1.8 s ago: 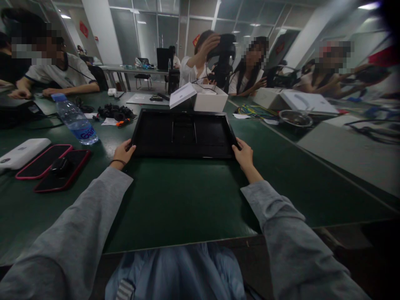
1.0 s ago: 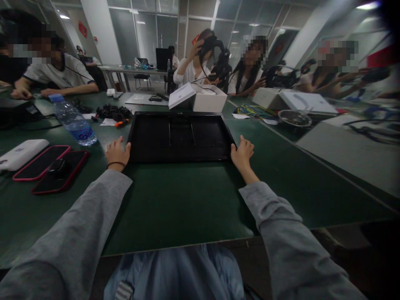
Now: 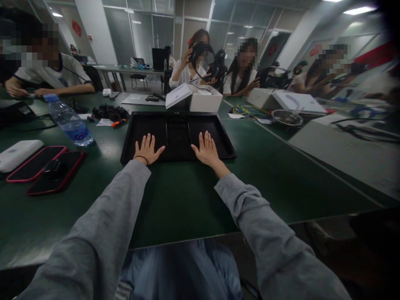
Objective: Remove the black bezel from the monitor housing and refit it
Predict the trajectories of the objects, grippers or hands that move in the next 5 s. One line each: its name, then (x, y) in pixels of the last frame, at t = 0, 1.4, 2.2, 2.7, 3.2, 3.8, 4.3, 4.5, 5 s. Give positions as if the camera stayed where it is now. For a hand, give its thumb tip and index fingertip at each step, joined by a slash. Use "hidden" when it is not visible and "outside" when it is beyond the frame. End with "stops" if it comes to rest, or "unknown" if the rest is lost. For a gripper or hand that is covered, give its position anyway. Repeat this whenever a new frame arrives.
black monitor bezel frame: (177, 136) (178, 137) (177, 137) (177, 136) (173, 138) (173, 138) (173, 121) (173, 124) (174, 134)
left hand: (163, 147)/(155, 137) (160, 150)/(156, 140) (131, 144)/(127, 134) (132, 147)/(131, 141) (123, 146)/(119, 143) (122, 146)/(119, 143) (115, 137)/(111, 130) (117, 138)/(114, 132) (122, 143)/(119, 140)
right hand: (192, 145)/(200, 133) (197, 145)/(203, 134) (227, 142)/(232, 137) (226, 145)/(228, 138) unknown

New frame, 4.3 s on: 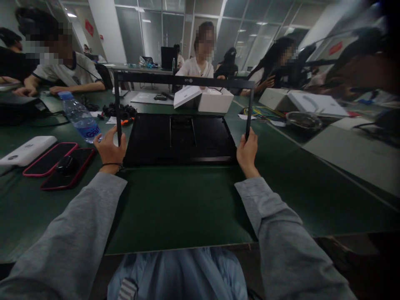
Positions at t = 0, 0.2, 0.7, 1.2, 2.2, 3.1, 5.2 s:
black monitor bezel frame: (183, 121) (183, 124) (183, 134) (182, 138) (180, 141) (184, 138) (188, 122)
black monitor housing: (182, 140) (182, 140) (182, 140) (182, 140) (180, 143) (184, 140) (284, 140)
left hand: (124, 136)/(121, 128) (126, 137)/(123, 130) (131, 141)/(128, 138) (133, 143)/(131, 140) (129, 145)/(127, 142) (124, 142)/(124, 142) (130, 137)/(125, 135)
right hand: (244, 136)/(247, 127) (243, 137)/(246, 128) (236, 142)/(236, 135) (234, 143)/(234, 136) (232, 146)/(232, 138) (231, 145)/(235, 135) (253, 137)/(263, 126)

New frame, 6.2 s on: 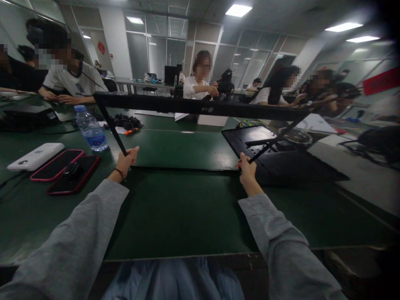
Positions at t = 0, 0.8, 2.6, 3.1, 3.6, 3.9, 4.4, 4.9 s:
black monitor bezel frame: (192, 137) (191, 136) (186, 135) (184, 134) (180, 148) (181, 151) (181, 154) (181, 155)
right hand: (241, 150)/(243, 161) (245, 149)/(247, 160) (234, 151)/(240, 162) (231, 154)/(237, 156) (229, 156)/(230, 156) (230, 159)/(230, 158) (230, 162)/(229, 163) (229, 163)/(230, 160)

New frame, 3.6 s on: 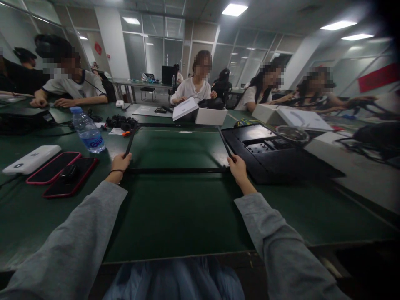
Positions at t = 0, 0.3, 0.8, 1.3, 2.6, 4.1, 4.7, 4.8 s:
black monitor bezel frame: (178, 148) (179, 151) (180, 155) (179, 155) (180, 152) (183, 137) (190, 144) (191, 144)
black monitor housing: (273, 152) (273, 152) (273, 152) (273, 152) (272, 151) (191, 148) stops
left hand: (132, 154)/(132, 158) (133, 155)/(131, 157) (134, 158)/(131, 159) (134, 159)/(131, 156) (151, 168)/(145, 166) (146, 160)/(141, 157) (155, 166)/(153, 162) (156, 168)/(156, 163)
right hand: (227, 156)/(228, 155) (229, 158)/(228, 158) (228, 162)/(228, 162) (227, 162)/(228, 160) (285, 171)/(314, 173) (248, 146)/(243, 149) (237, 153)/(240, 142) (239, 154)/(242, 143)

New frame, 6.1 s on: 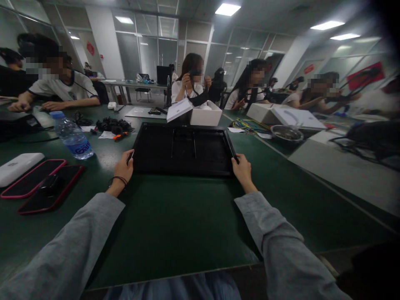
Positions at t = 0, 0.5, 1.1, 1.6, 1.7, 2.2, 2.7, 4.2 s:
black monitor bezel frame: (183, 149) (183, 149) (176, 152) (176, 151) (175, 151) (174, 153) (174, 153) (170, 156)
black monitor housing: (183, 152) (183, 152) (176, 155) (175, 153) (175, 153) (174, 155) (174, 155) (170, 157)
left hand: (132, 159)/(133, 150) (134, 160)/(133, 152) (128, 158)/(125, 157) (127, 158)/(125, 156) (128, 157)/(125, 155) (129, 156)/(115, 145) (149, 166)/(142, 150) (116, 158)/(114, 157)
right hand: (233, 159)/(234, 155) (232, 159)/(233, 155) (226, 158)/(226, 154) (226, 158)/(226, 153) (226, 158)/(226, 152) (227, 156)/(231, 148) (209, 159)/(214, 148) (218, 161)/(219, 151)

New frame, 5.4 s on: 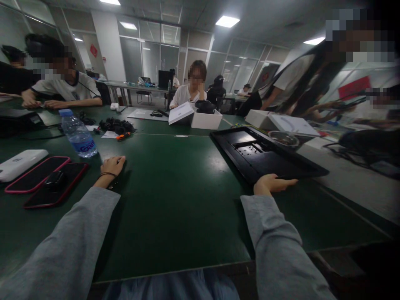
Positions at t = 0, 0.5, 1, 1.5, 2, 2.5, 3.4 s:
black monitor bezel frame: (262, 153) (247, 146) (229, 138) (208, 129) (186, 138) (180, 140) (176, 144)
left hand: (124, 157)/(123, 159) (124, 158)/(124, 159) (125, 158)/(125, 159) (125, 153)/(120, 147) (130, 153)/(129, 152) (125, 151)/(125, 154) (126, 158)/(125, 155)

